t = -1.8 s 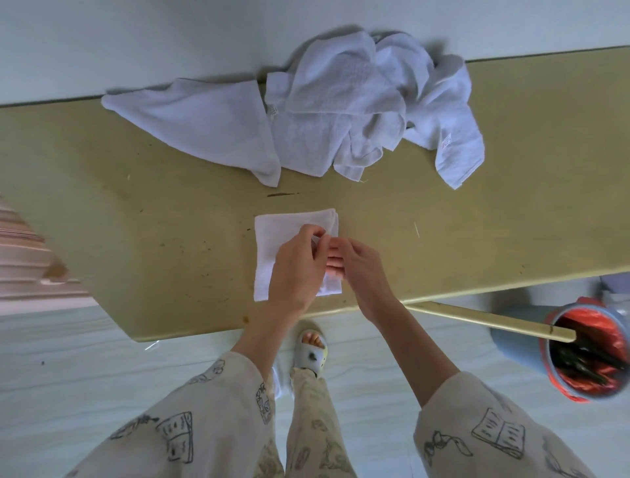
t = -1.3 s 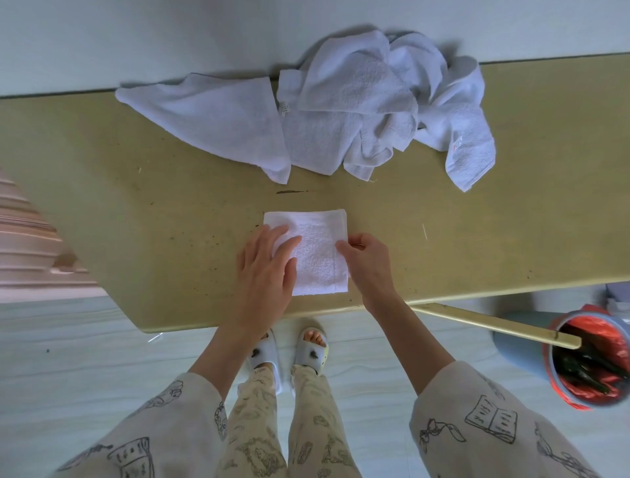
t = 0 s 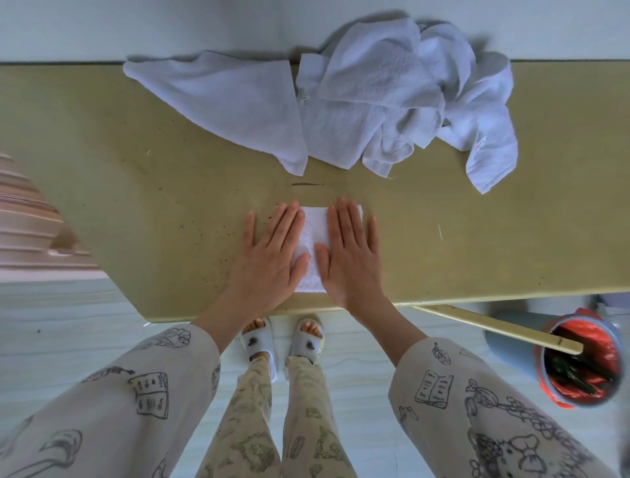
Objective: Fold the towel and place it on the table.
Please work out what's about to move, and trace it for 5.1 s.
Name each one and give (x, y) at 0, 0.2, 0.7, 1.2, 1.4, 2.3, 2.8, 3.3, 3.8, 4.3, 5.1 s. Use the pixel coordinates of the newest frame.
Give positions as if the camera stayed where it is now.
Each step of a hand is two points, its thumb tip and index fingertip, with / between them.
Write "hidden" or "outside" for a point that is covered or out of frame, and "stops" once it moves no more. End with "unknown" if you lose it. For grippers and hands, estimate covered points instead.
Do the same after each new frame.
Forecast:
white towel: (317, 248) (318, 248) (319, 248) (320, 247) (319, 247) (311, 258) (180, 343) outside hidden hidden hidden
left hand: (303, 252)/(294, 214) (299, 254)/(291, 218) (295, 246)/(293, 214) (299, 266)/(292, 232) (296, 271)/(287, 235) (264, 284)/(269, 256) outside unknown
right hand: (321, 242)/(338, 212) (323, 241)/(339, 210) (315, 256)/(333, 224) (313, 258)/(333, 226) (313, 255)/(330, 226) (319, 228)/(333, 229) (108, 391)/(133, 422) unknown

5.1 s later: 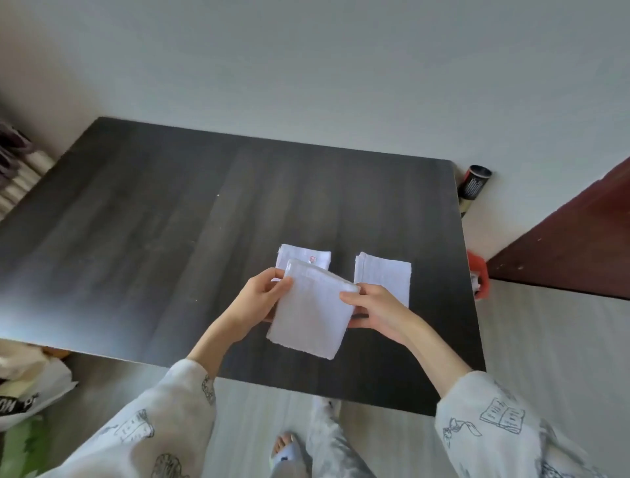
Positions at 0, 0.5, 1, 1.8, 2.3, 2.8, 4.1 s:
white towel: (312, 309) (300, 281) (300, 284) (303, 275) (303, 275) hidden hidden
left hand: (290, 278)/(294, 285) (280, 252)/(283, 256) (282, 252)/(283, 256) (303, 264)/(310, 263) outside outside unknown
right hand: (338, 294)/(335, 296) (323, 256)/(321, 258) (322, 258)/(324, 262) (356, 288)/(353, 294) outside unknown

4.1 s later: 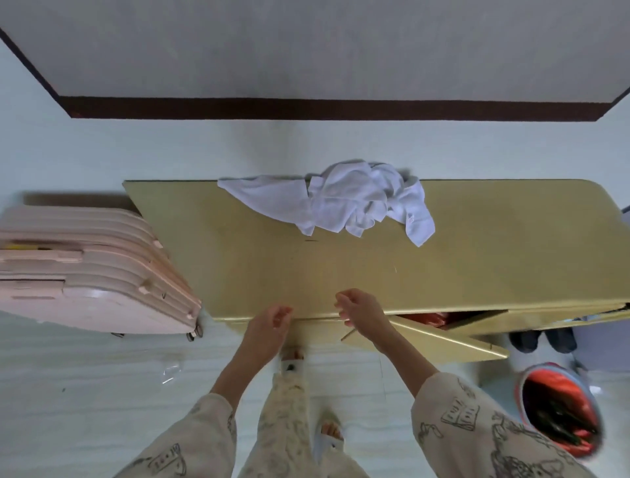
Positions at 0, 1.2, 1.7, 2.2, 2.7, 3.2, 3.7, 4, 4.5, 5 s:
white towel: (277, 199) (279, 199) (297, 237) (296, 193) (298, 265) (302, 262) stops
left hand: (286, 313)/(291, 309) (291, 236)/(296, 235) (248, 184)/(256, 181) (229, 171)/(234, 169) (251, 281)/(251, 282) (258, 241)/(258, 242) (258, 240)/(257, 241) (257, 239)/(256, 242) (257, 239)/(251, 241) (293, 262)/(294, 254)
right hand: (339, 297)/(332, 299) (326, 243)/(342, 222) (327, 209)/(330, 219) (357, 169)/(347, 172) (340, 280)/(342, 282) (339, 240)/(339, 242) (339, 237)/(341, 240) (338, 237)/(345, 242) (335, 234)/(346, 239) (307, 259)/(309, 248)

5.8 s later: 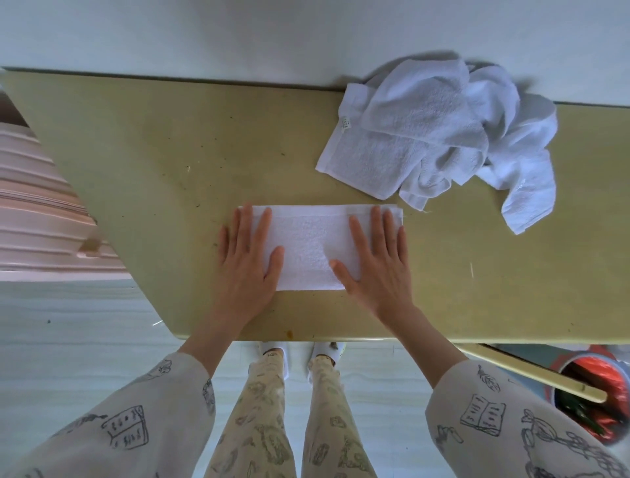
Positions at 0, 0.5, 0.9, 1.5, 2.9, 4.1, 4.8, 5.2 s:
white towel: (315, 247) (317, 249) (319, 253) (360, 255) (365, 255) (364, 252) (357, 258) (358, 259)
left hand: (278, 246)/(263, 208) (255, 242)/(238, 243) (247, 219)/(246, 231) (381, 234)/(372, 233) (360, 278)/(358, 250) (328, 280)/(334, 238) (320, 239)/(309, 209) (344, 232)/(341, 219)
right hand: (336, 254)/(357, 216) (312, 268)/(322, 232) (309, 273)/(320, 238) (404, 259)/(393, 260) (403, 244)/(406, 247) (377, 264)/(387, 234) (374, 264)/(383, 234) (375, 263)/(381, 233)

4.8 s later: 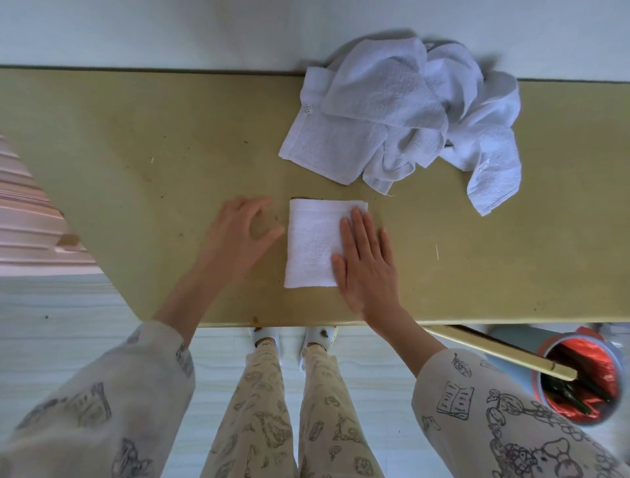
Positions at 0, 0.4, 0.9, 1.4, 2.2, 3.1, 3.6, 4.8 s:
white towel: (323, 243) (323, 245) (323, 246) (321, 245) (323, 244) (323, 244) (296, 263) hidden
left hand: (281, 225)/(271, 196) (306, 218)/(305, 205) (309, 228)/(297, 227) (305, 198)/(294, 208) (314, 248)/(294, 210) (258, 248)/(246, 217) (201, 281)/(200, 254) unknown
right hand: (338, 249)/(349, 219) (339, 248)/(347, 218) (339, 248)/(347, 218) (338, 247)/(345, 219) (336, 242)/(346, 207) (342, 217)/(365, 219) (303, 235)/(330, 229) unknown

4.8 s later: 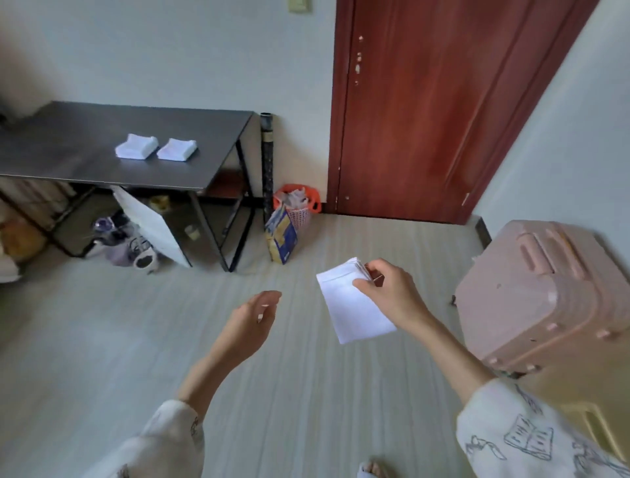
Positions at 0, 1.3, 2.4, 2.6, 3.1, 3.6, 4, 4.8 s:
white towel: (354, 303) (94, 97) (156, 116) (160, 119) (163, 123) (164, 125) (162, 125) (155, 118)
left hand: (271, 303)/(282, 293) (119, 110)/(115, 123) (163, 131)/(167, 135) (167, 136)/(170, 138) (168, 139)/(171, 143) (168, 143)/(168, 146) (164, 145)/(166, 146) (209, 153)/(214, 156)
right hand: (356, 281)/(362, 281) (129, 120)/(137, 126) (187, 134)/(189, 140) (191, 137)/(195, 144) (192, 139)/(197, 146) (193, 143)/(198, 147) (193, 142)/(197, 146) (222, 162)/(222, 164)

